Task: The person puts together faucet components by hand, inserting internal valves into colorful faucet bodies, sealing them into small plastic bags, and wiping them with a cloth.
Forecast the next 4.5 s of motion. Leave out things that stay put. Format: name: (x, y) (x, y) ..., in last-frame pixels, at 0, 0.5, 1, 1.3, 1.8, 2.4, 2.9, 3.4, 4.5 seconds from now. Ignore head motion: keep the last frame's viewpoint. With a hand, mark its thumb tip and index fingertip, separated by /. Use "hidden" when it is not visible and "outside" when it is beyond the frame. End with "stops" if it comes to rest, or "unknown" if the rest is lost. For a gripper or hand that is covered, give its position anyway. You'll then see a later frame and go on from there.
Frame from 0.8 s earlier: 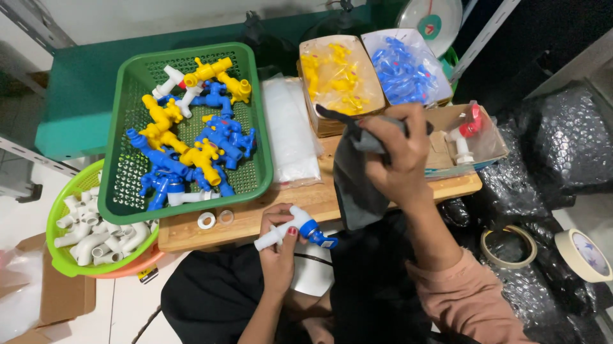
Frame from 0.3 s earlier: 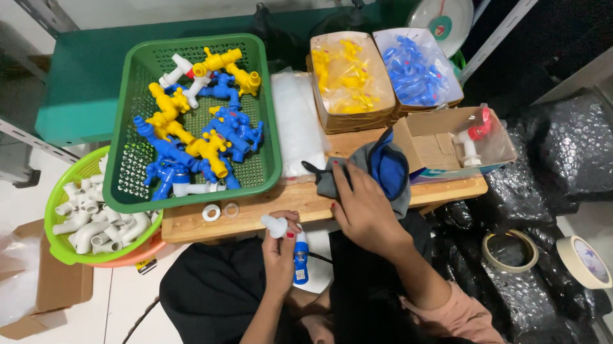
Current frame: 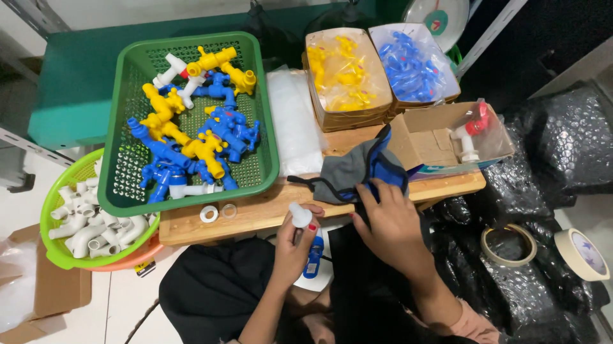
white faucet with blue handle: (307, 234) (295, 242) (238, 289) (234, 288) (264, 256) (289, 211) (296, 210) (292, 212) (289, 218)
clear ring washer: (229, 210) (229, 210) (250, 205) (262, 203) (282, 198) (304, 192) (325, 187) hidden hidden
left hand: (312, 222)/(318, 226) (295, 239)/(306, 231) (226, 289)/(253, 277) (227, 283)/(248, 278) (267, 247)/(271, 245) (296, 212)/(293, 204) (310, 211)/(306, 203) (303, 214)/(301, 208) (298, 216)/(291, 197)
right hand: (354, 216)/(358, 184) (332, 194)/(340, 165) (232, 231)/(222, 208) (231, 221)/(228, 209) (283, 201)/(287, 195) (304, 206)/(304, 202) (329, 195)/(323, 177) (313, 209)/(306, 192) (298, 210)/(292, 197)

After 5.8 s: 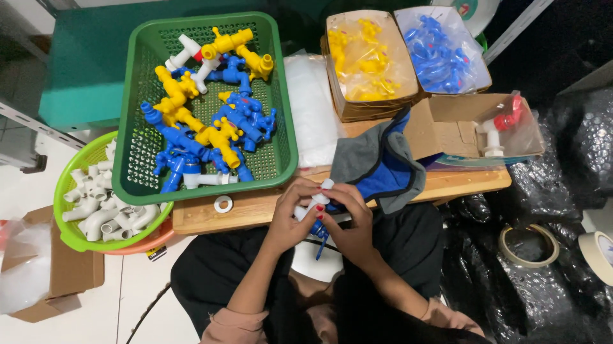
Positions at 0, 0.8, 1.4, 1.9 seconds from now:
left hand: (322, 208)/(322, 192) (321, 207)/(316, 198) (319, 208)/(311, 192) (318, 217)/(311, 207)
right hand: (317, 212)/(323, 191) (314, 215)/(319, 204) (315, 216)/(330, 201) (318, 223)/(320, 215)

